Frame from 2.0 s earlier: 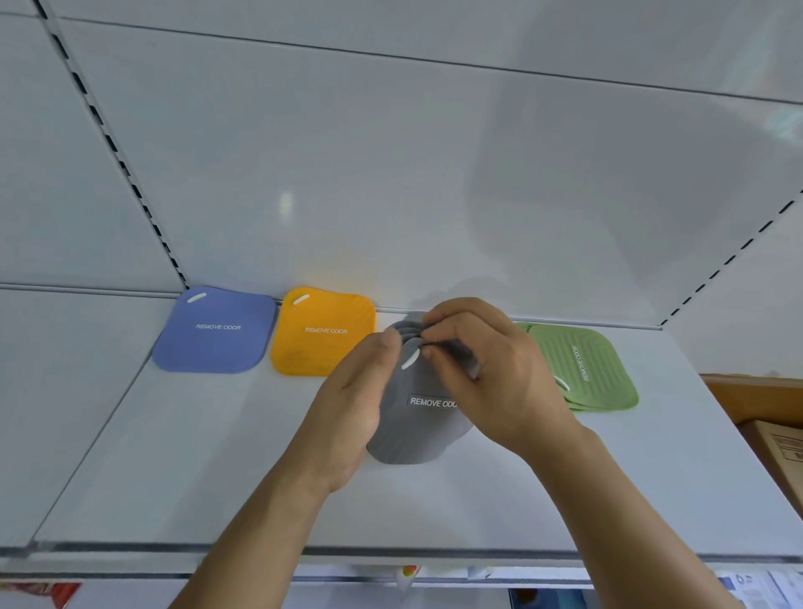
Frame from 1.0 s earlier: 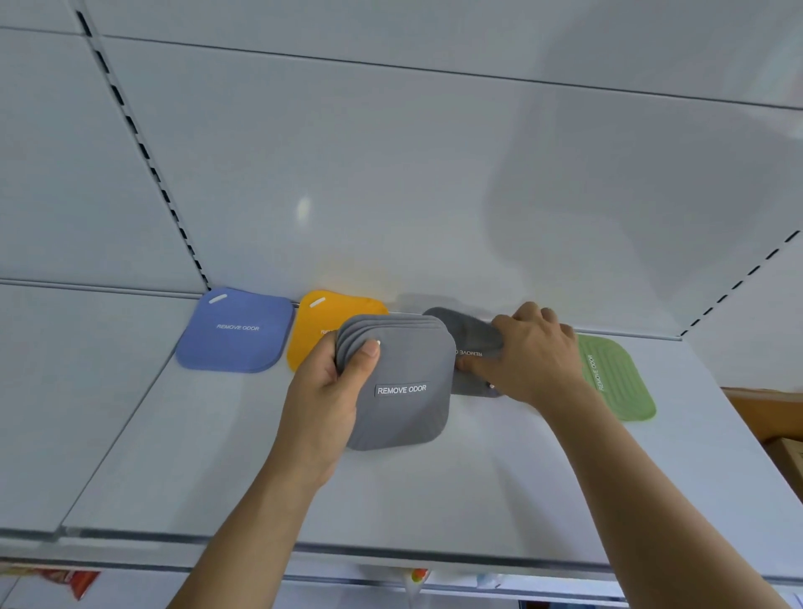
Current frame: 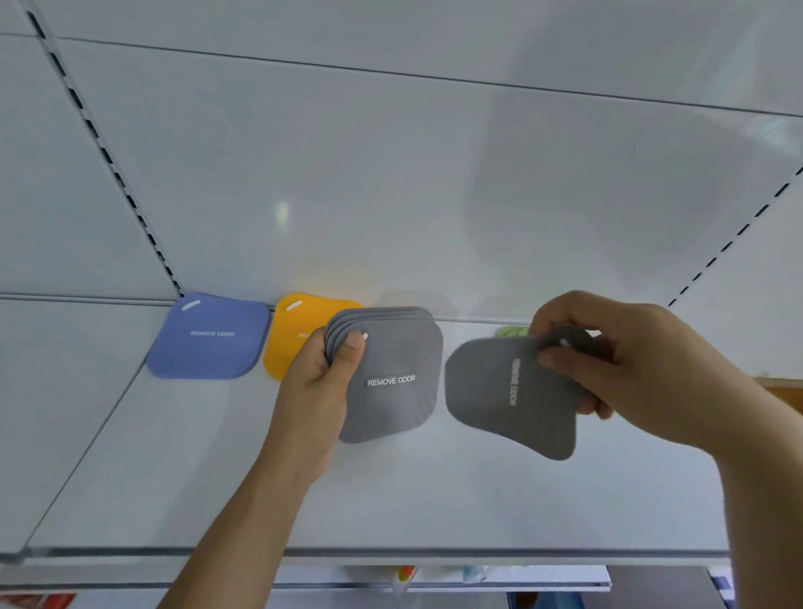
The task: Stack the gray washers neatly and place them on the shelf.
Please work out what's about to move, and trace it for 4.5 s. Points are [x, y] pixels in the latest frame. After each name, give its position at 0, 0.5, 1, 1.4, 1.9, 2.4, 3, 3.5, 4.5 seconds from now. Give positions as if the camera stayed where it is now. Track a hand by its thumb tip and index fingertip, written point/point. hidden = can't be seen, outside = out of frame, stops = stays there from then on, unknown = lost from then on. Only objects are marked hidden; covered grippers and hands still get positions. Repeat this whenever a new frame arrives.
stack of gray washers: [384, 373] [399, 377] [395, 378] [401, 384] [430, 379] [433, 373] [438, 367] [436, 366] [427, 343]
gray square washer: [517, 389] [425, 392] [401, 395] hidden hidden hidden hidden hidden hidden
left hand: [355, 334]/[367, 325] [381, 345]/[406, 334] [363, 338]/[392, 327] [397, 365]/[397, 338] [418, 386]/[405, 346] [395, 382]/[406, 353] [396, 375]/[404, 361] [393, 373]/[397, 351] [386, 341]/[382, 312]
right hand: [552, 353]/[536, 340] [419, 375]/[412, 347] [409, 358]/[395, 350] [406, 360]/[423, 327] [450, 393]/[460, 388] [439, 397]/[455, 368] [460, 404]/[460, 372] [460, 402]/[455, 371] [456, 353]/[465, 321]

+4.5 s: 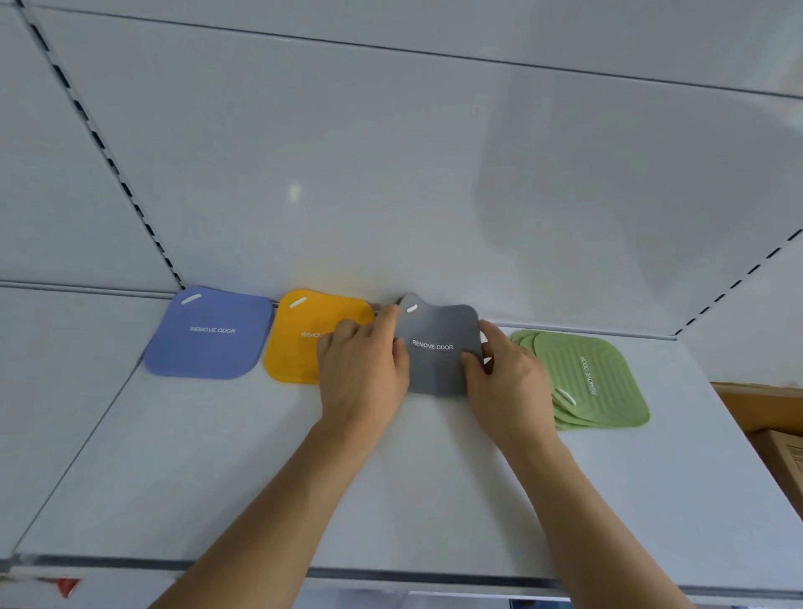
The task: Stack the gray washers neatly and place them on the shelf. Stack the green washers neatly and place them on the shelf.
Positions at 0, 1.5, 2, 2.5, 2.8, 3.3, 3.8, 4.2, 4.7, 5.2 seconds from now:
green square washer: [590, 378] [590, 378] [590, 378] [590, 378] [597, 380] [611, 377] [608, 427] [520, 459] [534, 460] [556, 436]
green square washer: hidden hidden hidden hidden hidden hidden [614, 380] [574, 371] [573, 372] [566, 428]
left hand: [394, 343]/[390, 312] [409, 388]/[404, 366] [414, 387]/[408, 372] [497, 424]/[491, 415] [539, 442]/[526, 442] [529, 432]/[525, 434] [544, 405]/[550, 408] [466, 412]/[469, 406] [485, 403]/[478, 400] [518, 407]/[546, 374]
right hand: [468, 358]/[478, 323] [452, 390]/[462, 364] [454, 388]/[463, 364] [542, 421]/[555, 400] [573, 410]/[577, 408] [576, 391]/[574, 410] [605, 438]/[580, 421] [564, 419]/[559, 402] [571, 398]/[568, 408] [577, 418]/[562, 433]

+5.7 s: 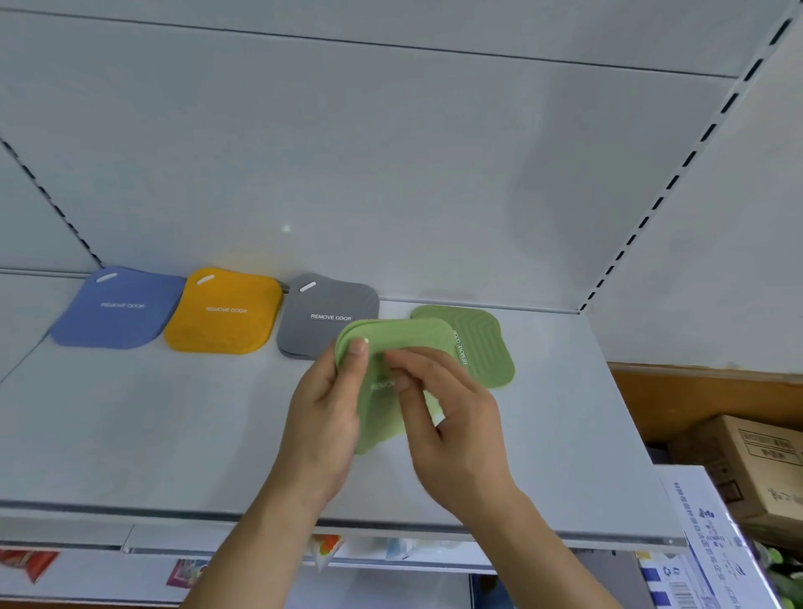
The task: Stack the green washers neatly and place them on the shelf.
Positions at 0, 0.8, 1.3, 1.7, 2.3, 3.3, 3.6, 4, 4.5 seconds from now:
green square washer: [391, 383] [370, 367] hidden hidden hidden hidden hidden hidden hidden
green square washer: [468, 344] [484, 325] [411, 374] [400, 385] [391, 387] [375, 356] hidden hidden hidden
green square washer: hidden [461, 334] [461, 334] [461, 334] [461, 334] [407, 348] [406, 362] [398, 363] [369, 361]
green square washer: hidden hidden hidden hidden hidden [466, 321] [466, 321] [466, 321] [456, 335]
left hand: [361, 339]/[386, 335] [330, 329]/[352, 317] [376, 339]/[410, 328] [388, 337]/[408, 334] [375, 333]/[399, 332] [350, 311]/[372, 307] [370, 319]/[403, 318] [378, 322]/[398, 316] [332, 319]/[346, 308]
right hand: [410, 380]/[389, 359] [509, 329]/[493, 337] [413, 364]/[402, 318] [408, 358]/[404, 339] [408, 334]/[403, 336] [427, 325]/[413, 334] [403, 351]/[395, 325] [420, 353]/[417, 326] [423, 376]/[428, 370]

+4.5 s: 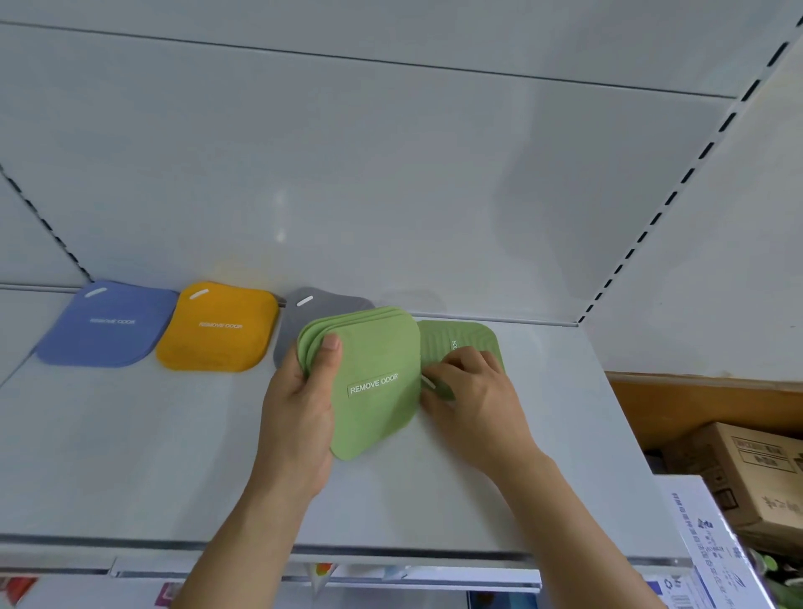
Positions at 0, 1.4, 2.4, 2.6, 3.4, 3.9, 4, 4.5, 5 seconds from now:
stack of green washers: hidden [436, 394] [467, 363] [464, 367] [472, 370] [469, 366] [467, 362] [466, 354] [465, 351]
left hand: [332, 337]/[346, 326] [416, 350]/[429, 337] [438, 371]/[431, 349] [424, 368]/[429, 355] [430, 380]/[440, 365] [426, 381]/[434, 362] [428, 381]/[435, 360] [425, 373]/[425, 361] [413, 363]/[409, 333]
right hand: [423, 393]/[427, 386] [454, 388]/[461, 350] [488, 405]/[491, 376] [491, 403]/[493, 365] [500, 394]/[502, 368] [498, 398]/[498, 373] [497, 399]/[495, 378] [494, 395]/[493, 368] [498, 381]/[497, 367]

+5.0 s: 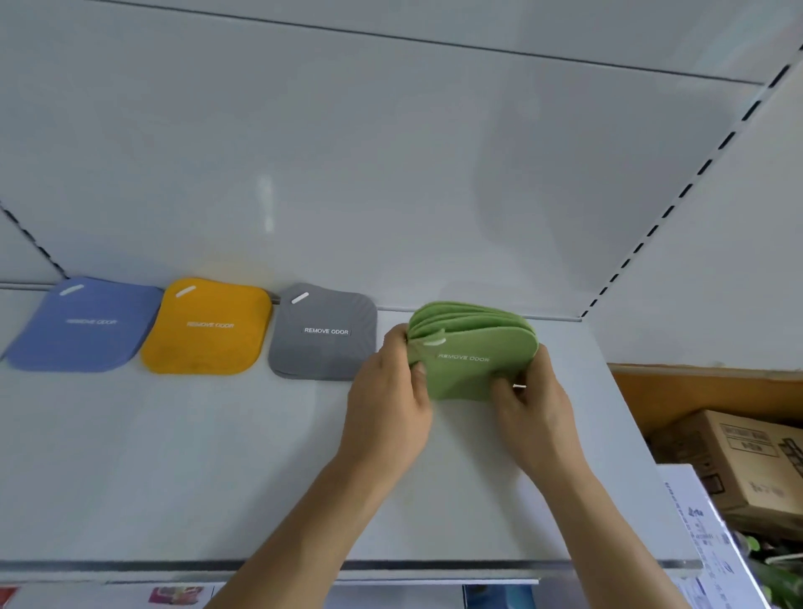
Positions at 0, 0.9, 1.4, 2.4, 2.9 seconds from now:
stack of green washers: [470, 352] [441, 342] stops
left hand: [416, 364]/[411, 333] [393, 348]/[395, 338] [394, 357]/[397, 353] [420, 386]/[405, 361] [420, 385]/[408, 357]
right hand: [504, 382]/[503, 368] [480, 369]/[481, 333] [477, 363]/[480, 355] [467, 386]/[473, 348] [469, 386]/[478, 344]

